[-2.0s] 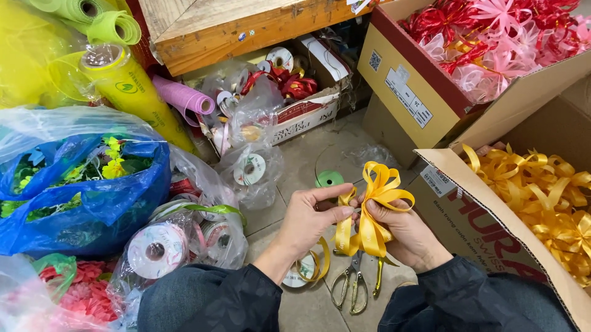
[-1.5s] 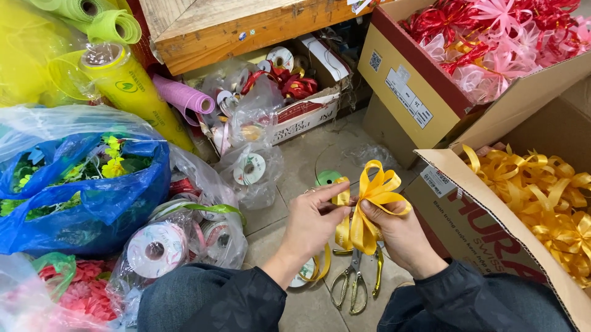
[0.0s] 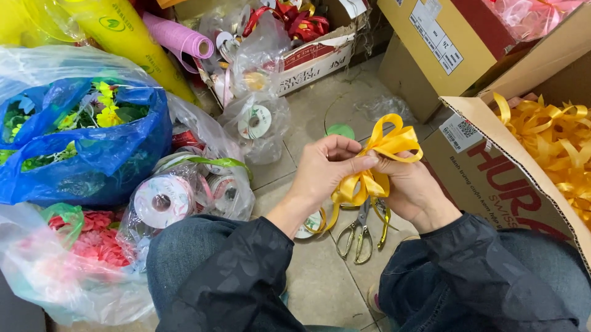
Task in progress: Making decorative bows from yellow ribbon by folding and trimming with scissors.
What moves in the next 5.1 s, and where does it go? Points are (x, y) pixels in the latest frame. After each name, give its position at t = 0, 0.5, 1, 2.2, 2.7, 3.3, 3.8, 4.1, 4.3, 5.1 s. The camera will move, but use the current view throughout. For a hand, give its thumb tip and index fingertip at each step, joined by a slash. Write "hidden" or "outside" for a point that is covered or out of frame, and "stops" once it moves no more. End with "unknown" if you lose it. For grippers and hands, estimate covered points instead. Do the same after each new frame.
yellow ribbon bow: (373, 161) (344, 120) (257, 85) (282, 76) (253, 73) (236, 69) (252, 77) (257, 81) (267, 84) (276, 86)
yellow-handled pruning shears: (382, 216) (382, 216) (382, 216) (382, 216) (384, 205) (385, 108) (410, 144) (319, 174) (315, 162) (344, 219)
left hand: (376, 163)/(361, 149) (339, 116)/(331, 109) (254, 81)/(246, 80) (279, 77)/(271, 73) (248, 73)/(242, 74) (229, 67)/(232, 60) (242, 74)/(249, 62) (251, 81)/(245, 80) (261, 86)/(252, 85) (268, 90)/(263, 87)
right hand: (363, 150)/(363, 144) (376, 113)/(356, 108) (352, 229)/(352, 227) (378, 158)/(376, 168) (385, 216)/(384, 227) (377, 143)/(386, 148) (385, 205)/(378, 130) (311, 203)/(299, 164) (306, 192)/(295, 180) (333, 182)/(333, 183)

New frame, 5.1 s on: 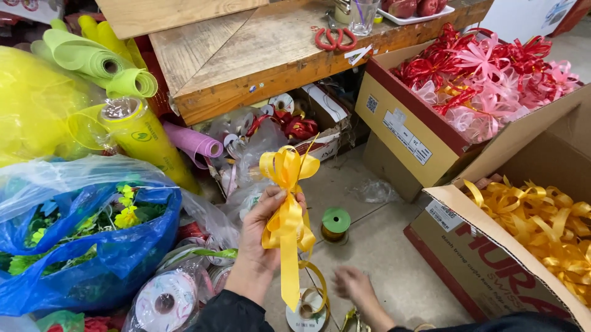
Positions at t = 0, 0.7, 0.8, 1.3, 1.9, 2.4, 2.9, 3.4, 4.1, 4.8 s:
yellow ribbon bow: (289, 192) (306, 198) (317, 201) (353, 210) (373, 219) (369, 217) (365, 215) (373, 222) (377, 215) (383, 222)
left hand: (283, 196)/(278, 193) (302, 195)/(298, 194) (313, 198)/(310, 196) (347, 213)/(343, 208) (363, 219)/(363, 215) (363, 215)/(364, 207) (362, 212)/(359, 205) (368, 219)/(364, 211) (367, 221)/(366, 220) (380, 226)/(367, 229)
right hand: (337, 268)/(335, 269) (395, 213)/(392, 212) (372, 240)/(372, 242) (393, 213)/(386, 208) (369, 226)/(363, 217) (388, 216)/(381, 212) (382, 221)/(379, 212) (383, 226)/(378, 224) (395, 210)/(391, 204) (391, 224)/(387, 221)

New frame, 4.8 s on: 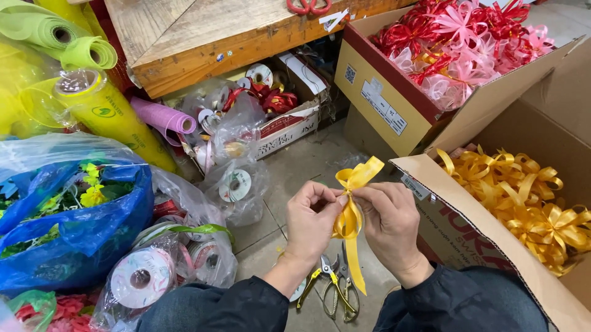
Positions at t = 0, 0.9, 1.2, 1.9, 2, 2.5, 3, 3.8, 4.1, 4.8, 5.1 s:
yellow ribbon bow: (351, 194) (349, 192) (353, 197) (352, 206) (350, 206) (344, 199) (343, 193) (359, 206) (367, 202) (361, 208) (371, 201)
left hand: (348, 197)/(336, 201) (346, 195)/(330, 200) (349, 199)/(337, 203) (346, 208)/(337, 212) (345, 208)/(336, 210) (342, 202)/(332, 204) (343, 199)/(330, 190) (355, 204)/(344, 201) (355, 202)/(346, 195) (361, 212)/(352, 203) (355, 215)/(346, 192)
right hand: (358, 195)/(354, 192) (360, 200)/(355, 189) (362, 198)/(362, 195) (355, 202)/(351, 201) (365, 196)/(360, 197) (447, 188)/(438, 187) (362, 206)/(354, 194) (359, 198)/(362, 197) (373, 187)/(374, 180) (363, 201)/(363, 198) (380, 189)/(385, 185)

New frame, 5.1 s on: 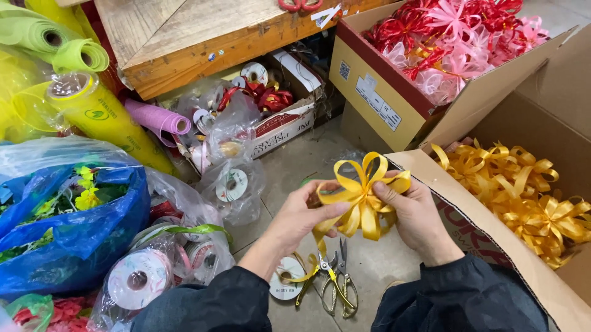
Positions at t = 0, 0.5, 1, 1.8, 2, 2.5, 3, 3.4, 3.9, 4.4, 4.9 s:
yellow ribbon bow: (364, 194) (291, 207) (268, 184) (250, 183) (254, 180) (277, 173) (276, 172) (280, 177) (274, 169) stops
gold-handled scissors: (341, 281) (341, 281) (336, 275) (354, 252) (333, 203) (319, 228) (324, 226) (330, 224) (318, 225) stops
left hand: (348, 208)/(339, 186) (296, 199)/(287, 172) (260, 184)/(262, 170) (262, 188)/(263, 163) (265, 184)/(263, 148) (292, 191)/(288, 143) (293, 193)/(290, 143) (279, 177)/(272, 136) (294, 177)/(276, 147) (301, 180)/(284, 150) (299, 180)/(281, 148)
right hand: (373, 182)/(378, 177) (350, 192)/(367, 181) (343, 283)/(348, 282) (351, 265)/(362, 270) (341, 228)/(335, 215) (344, 251)/(318, 243) (335, 241)/(330, 248) (353, 240)/(323, 241) (342, 234)/(303, 244) (328, 231)/(305, 245) (332, 237)/(301, 246)

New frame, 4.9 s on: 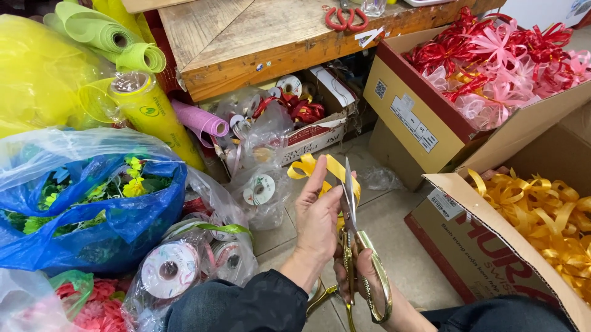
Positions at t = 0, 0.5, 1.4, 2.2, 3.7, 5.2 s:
yellow ribbon bow: (319, 179) (319, 179) (321, 179) (322, 178) (337, 196) hidden
gold-handled scissors: (355, 237) (355, 237) (354, 237) (353, 237) (346, 311) (346, 311)
left hand: (341, 189)/(324, 157) (340, 188)/(322, 156) (342, 189)/(324, 157) (341, 189)/(326, 158) (302, 166)/(313, 168) (338, 216)/(336, 214)
right hand: (369, 250)/(333, 256) (360, 247)/(342, 269) (358, 249)/(343, 268) (362, 250)/(337, 265) (368, 231)/(342, 237) outside

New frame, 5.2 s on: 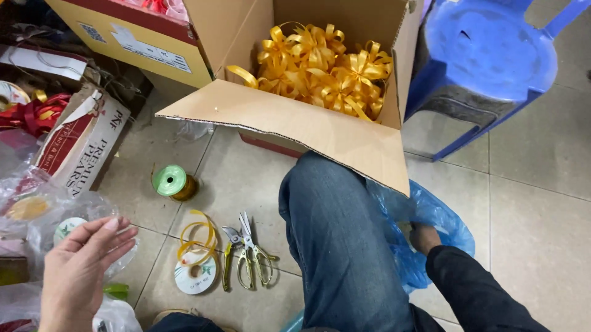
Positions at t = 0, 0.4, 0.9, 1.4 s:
left hand: (115, 224)/(117, 222) (130, 218)/(135, 217) (120, 218)/(124, 217) (64, 214)/(72, 207)
right hand: (409, 232)/(405, 217) (397, 218)/(404, 208) (417, 231)/(419, 233) outside/(285, 292)

